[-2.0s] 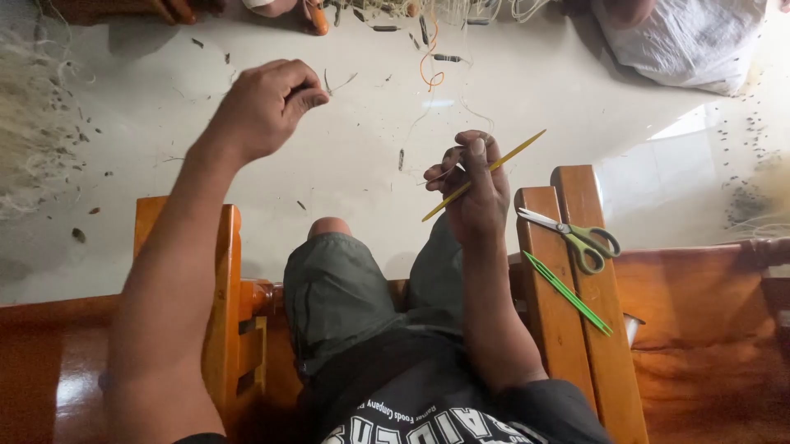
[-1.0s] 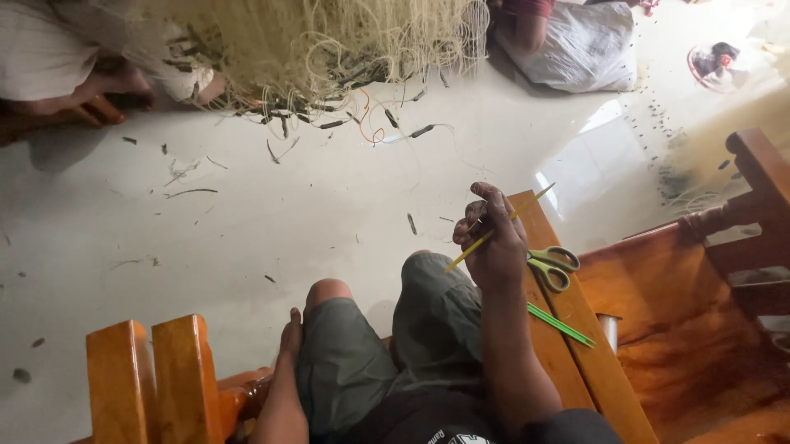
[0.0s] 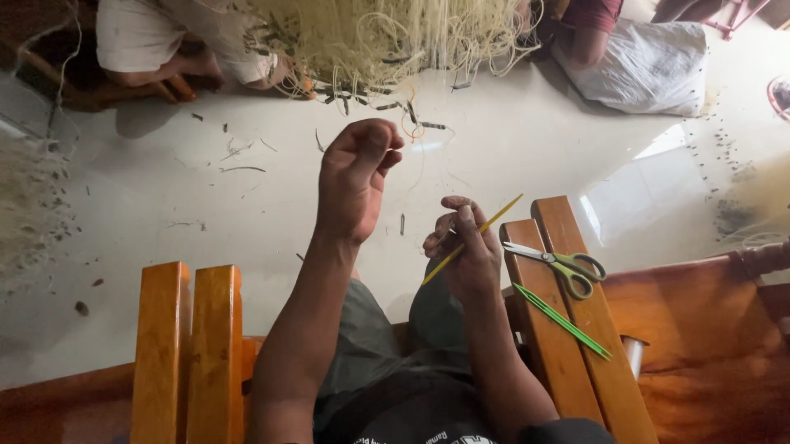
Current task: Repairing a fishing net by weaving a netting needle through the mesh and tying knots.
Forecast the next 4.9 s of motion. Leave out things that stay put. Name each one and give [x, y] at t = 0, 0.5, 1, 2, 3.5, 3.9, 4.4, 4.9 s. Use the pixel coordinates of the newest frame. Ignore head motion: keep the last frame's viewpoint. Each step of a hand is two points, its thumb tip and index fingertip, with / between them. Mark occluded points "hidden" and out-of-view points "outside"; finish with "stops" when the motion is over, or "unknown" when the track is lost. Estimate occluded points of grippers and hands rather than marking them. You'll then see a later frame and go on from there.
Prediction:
yellow netting needle: [472, 239] [454, 243] [499, 264] [448, 239] [353, 401] [397, 250] [365, 233] [436, 212]
translucent fishing net with sinkers: [407, 146] [403, 197] [372, 199] [334, 231] [349, 224] [342, 235] [363, 246] [364, 232]
left hand: [386, 129]/[389, 131] [386, 193]/[372, 173] [363, 187]/[340, 161] [323, 233]/[296, 192] [363, 232]/[317, 195] [317, 259]/[307, 192] [323, 242]/[331, 202] [332, 214]/[340, 194]
right hand: [466, 211]/[448, 201] [446, 217]/[426, 208] [511, 237]/[493, 207] [459, 241]/[427, 208] outside [401, 258]/[394, 242] [369, 234]/[361, 223] [408, 239]/[418, 211]

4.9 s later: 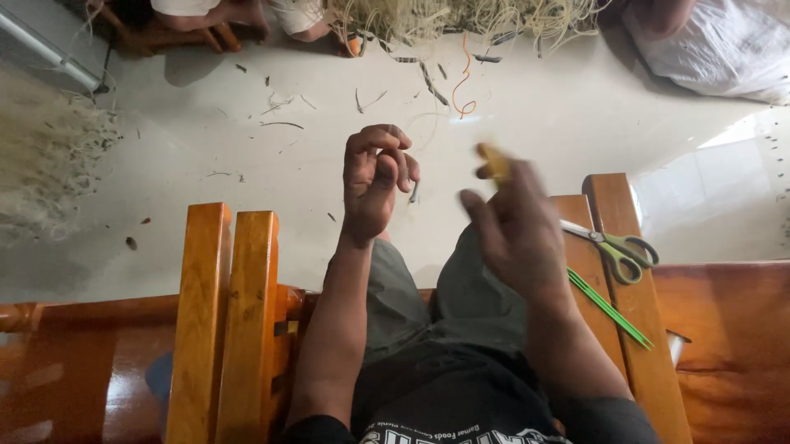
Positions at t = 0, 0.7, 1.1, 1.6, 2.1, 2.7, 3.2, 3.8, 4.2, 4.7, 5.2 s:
yellow netting needle: [496, 166] [410, 258] [414, 265] [412, 285] [410, 283] [423, 289] [410, 285] [505, 138] [471, 131] [605, 186] [532, 205]
translucent fishing net with sinkers: [413, 185] [415, 195] [415, 200] [404, 208] [411, 210] [411, 205] [415, 183] [426, 169] [424, 172] [453, 132] [469, 138]
left hand: [383, 162]/[392, 143] [365, 179]/[394, 160] [372, 187]/[397, 172] [365, 197]/[378, 180] [374, 200]/[385, 184] [392, 195]/[388, 177] [409, 175]/[392, 157] [412, 134]/[412, 144] [405, 134]/[407, 143] [440, 125]/[447, 127] [465, 133]/[467, 134]
right hand: [463, 193]/[476, 164] [412, 259]/[394, 244] [412, 268]/[394, 251] [408, 285]/[386, 269] [408, 283]/[387, 269] [415, 287]/[395, 273] [413, 283]/[385, 271] [488, 136]/[492, 131] [470, 125]/[475, 115] [609, 161]/[639, 204] [508, 212]/[503, 191]

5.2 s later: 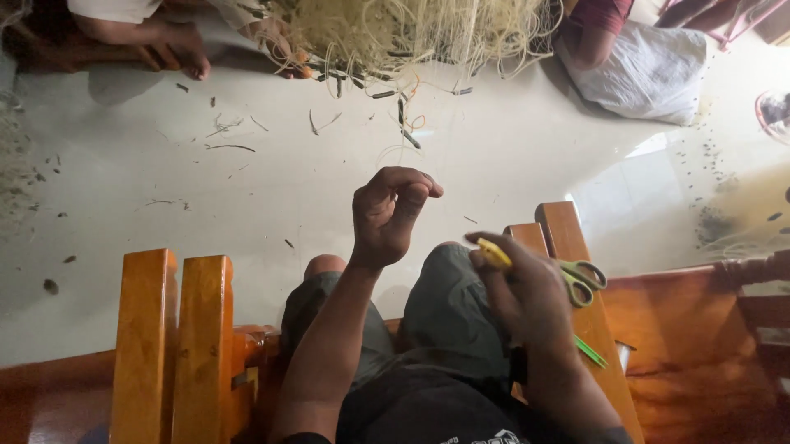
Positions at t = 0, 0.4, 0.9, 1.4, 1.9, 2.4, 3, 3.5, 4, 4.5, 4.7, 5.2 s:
yellow netting needle: [495, 254] [507, 276] [518, 249] [532, 246] [451, 283] [461, 292] [467, 204] [393, 214] [372, 412] [439, 199] [433, 211] [449, 238]
translucent fishing net with sinkers: [432, 192] [454, 184] [461, 181] [458, 197] [399, 215] [428, 207] [393, 199] [396, 200] [387, 193] [388, 222] [393, 215] [402, 197]
left hand: [428, 188]/[430, 187] [464, 188]/[444, 178] [457, 145]/[464, 138] [423, 182]/[426, 185] [373, 207]/[365, 195] [417, 214]/[388, 190] [393, 210]/[353, 185] [416, 229]/[386, 190] [380, 207]/[350, 173] [372, 238]/[355, 190] [359, 230]/[364, 193] [359, 196]/[364, 175]
right hand: [473, 262]/[467, 240] [452, 255]/[437, 249] [486, 237]/[470, 229] [499, 238]/[478, 234] [424, 282]/[404, 265] [429, 298]/[405, 255] [484, 204]/[464, 162] [393, 225]/[374, 199] [377, 429]/[330, 430] [427, 206]/[417, 193] [407, 226]/[407, 175] [438, 234]/[432, 219]

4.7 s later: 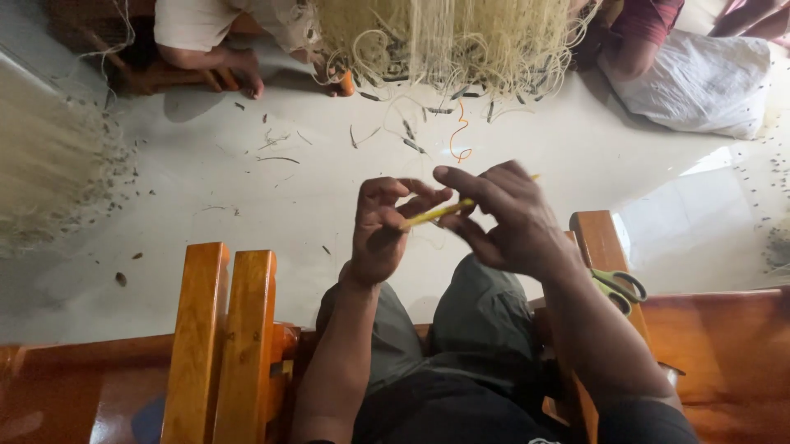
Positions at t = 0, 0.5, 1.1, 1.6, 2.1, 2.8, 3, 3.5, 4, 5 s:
yellow netting needle: [463, 205] [479, 233] [425, 295] [425, 293] [422, 297] [455, 327] [518, 194] [487, 174] outside [582, 260]
translucent fishing net with sinkers: [426, 210] [435, 195] [433, 203] [437, 208] [444, 205] [450, 191] [455, 197] [464, 198] [481, 171] [519, 182]
left hand: [394, 222]/[400, 190] [395, 192]/[400, 174] [402, 195]/[402, 186] [399, 199]/[403, 192] [408, 199]/[412, 194] [426, 190]/[426, 182] [418, 174]/[427, 178] [451, 175]/[458, 179] [474, 149]/[483, 156] [516, 142]/[524, 145]
right hand: [439, 218]/[439, 170] [468, 230]/[463, 214] [416, 293]/[397, 285] [416, 299]/[398, 284] [415, 297]/[396, 287] [442, 358]/[425, 305] [532, 196]/[513, 160] [479, 185]/[497, 148] outside [584, 268]/[576, 256]

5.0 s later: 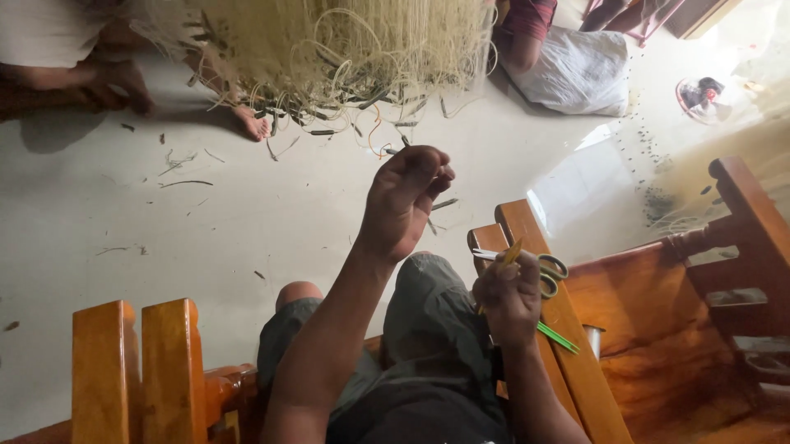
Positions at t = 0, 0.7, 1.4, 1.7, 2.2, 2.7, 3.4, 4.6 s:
yellow netting needle: [507, 259] [439, 308] [477, 182] [392, 213] [331, 424] [426, 227] [480, 231] [317, 400]
translucent fishing net with sinkers: [439, 197] [393, 230] [393, 230] [383, 226] [366, 204] [342, 232] [343, 211] [347, 209]
left hand: [431, 159]/[439, 161] [371, 229]/[361, 218] [405, 246]/[371, 218] [394, 247]/[365, 209] [363, 233]/[334, 200] [301, 264]/[301, 205] [280, 224]/[304, 196] [317, 219]/[319, 208]
right hand: [510, 267]/[502, 256] [442, 320]/[434, 312] [437, 186]/[421, 185] [378, 238]/[358, 206] [337, 403]/[323, 417] [432, 225]/[413, 216] [454, 244]/[437, 279] [328, 383]/[279, 377]

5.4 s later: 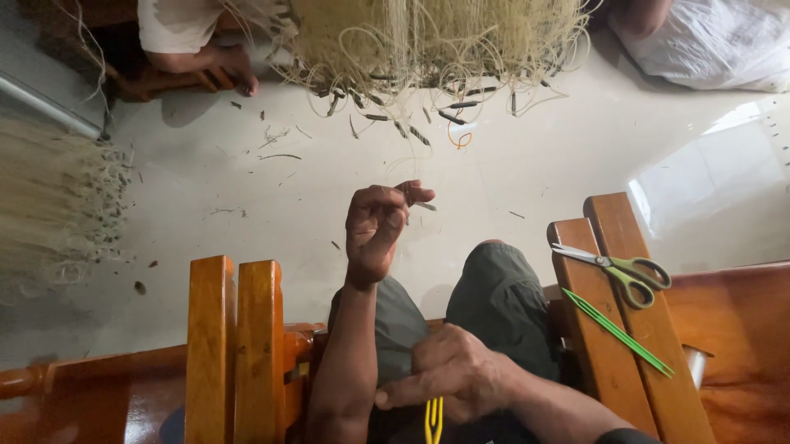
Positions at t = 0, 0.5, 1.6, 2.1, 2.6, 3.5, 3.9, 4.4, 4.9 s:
yellow netting needle: [434, 409] [554, 284] [641, 174] [578, 237] [602, 415] [478, 308] [470, 312] [453, 335] [482, 273]
translucent fishing net with sinkers: [421, 203] [424, 198] [438, 171] [406, 179] [424, 178] [461, 161] [392, 197] [410, 217] [422, 200]
left hand: [400, 214]/[399, 204] [380, 183]/[384, 180] [416, 144]/[421, 156] [387, 148]/[391, 167] [394, 160]/[400, 173] [432, 128]/[433, 126] [350, 195]/[360, 191] [369, 212]/[370, 199] [427, 212]/[388, 187]
right hand: [419, 389]/[382, 400] [476, 301]/[446, 251] [653, 236]/[616, 160] [563, 264]/[577, 238] [551, 410]/[534, 395] [479, 317]/[472, 314] [473, 321]/[460, 316] [446, 340]/[426, 330] [502, 270]/[470, 229]

